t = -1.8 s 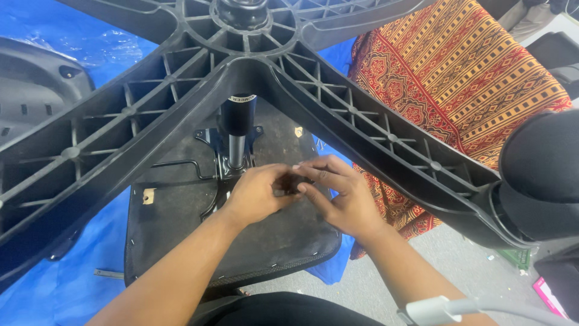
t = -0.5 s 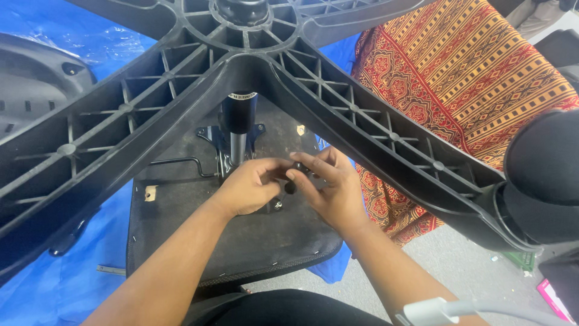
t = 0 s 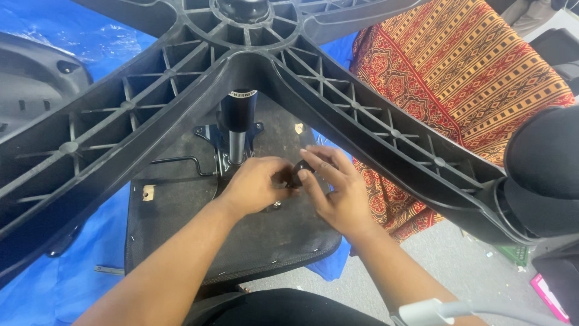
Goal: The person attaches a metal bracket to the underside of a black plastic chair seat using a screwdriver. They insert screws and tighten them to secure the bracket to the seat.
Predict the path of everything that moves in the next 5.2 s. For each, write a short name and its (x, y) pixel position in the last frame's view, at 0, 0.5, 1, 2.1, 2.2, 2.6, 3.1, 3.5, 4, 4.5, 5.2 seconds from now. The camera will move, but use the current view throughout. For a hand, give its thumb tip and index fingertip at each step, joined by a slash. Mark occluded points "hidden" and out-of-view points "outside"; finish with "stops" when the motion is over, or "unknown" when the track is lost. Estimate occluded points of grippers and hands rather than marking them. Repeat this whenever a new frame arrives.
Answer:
black-handled screwdriver: (295, 178) (297, 179) (292, 178) (291, 178) (290, 178) (291, 177) (297, 179) (297, 181) (301, 180) (312, 172) (314, 172)
left hand: (298, 193)/(293, 178) (293, 194)/(302, 177) (298, 196)/(297, 176) (292, 195)/(295, 176) (293, 194)/(295, 177) (290, 193)/(293, 180) (295, 194)/(301, 183) (267, 205)/(274, 188) (281, 209)/(276, 203) (276, 215)/(278, 197) (268, 200)/(265, 189)
right hand: (300, 175)/(303, 152) (306, 182)/(300, 158) (288, 181)/(295, 153) (302, 180)/(290, 155) (303, 179)/(290, 154) (299, 180)/(292, 154) (299, 184)/(300, 159) (307, 181)/(304, 159) (315, 178)/(315, 156) (338, 165)/(340, 155) (332, 161)/(339, 146)

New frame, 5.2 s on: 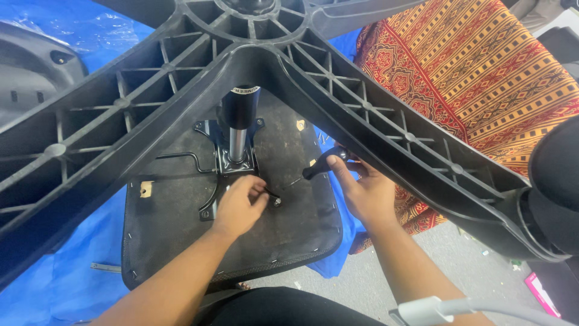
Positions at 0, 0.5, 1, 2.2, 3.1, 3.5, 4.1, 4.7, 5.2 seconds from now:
black-handled screwdriver: (313, 170) (309, 166) (281, 162) (296, 157) stops
black-handled screwdriver: hidden hidden hidden (266, 206) (307, 181) (309, 181) (307, 180) (312, 175) (307, 180)
left hand: (265, 197)/(262, 186) (136, 185)/(129, 183) (106, 202)/(98, 202) (259, 199)/(260, 194) (274, 209)/(279, 192) (275, 204)/(278, 195) (274, 202)/(277, 193) (269, 197)/(278, 186) (257, 182)/(265, 170)
right hand: (332, 159)/(339, 144) (335, 173)/(339, 175) (293, 193)/(299, 186) (270, 227)/(260, 201) (301, 180)/(311, 143) (301, 179)/(310, 144) (312, 181)/(303, 147) (303, 180)/(303, 149) (301, 184)/(302, 157)

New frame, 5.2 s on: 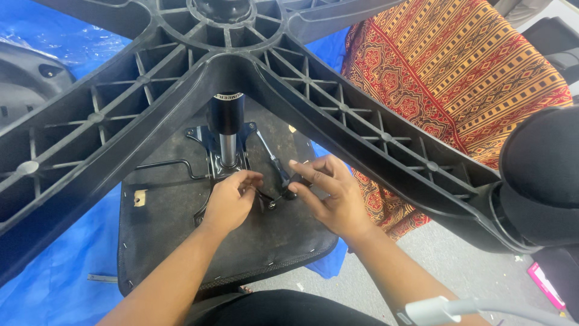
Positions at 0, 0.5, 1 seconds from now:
left hand: (252, 188)/(260, 176) (267, 188)/(281, 173) (295, 197)/(286, 176)

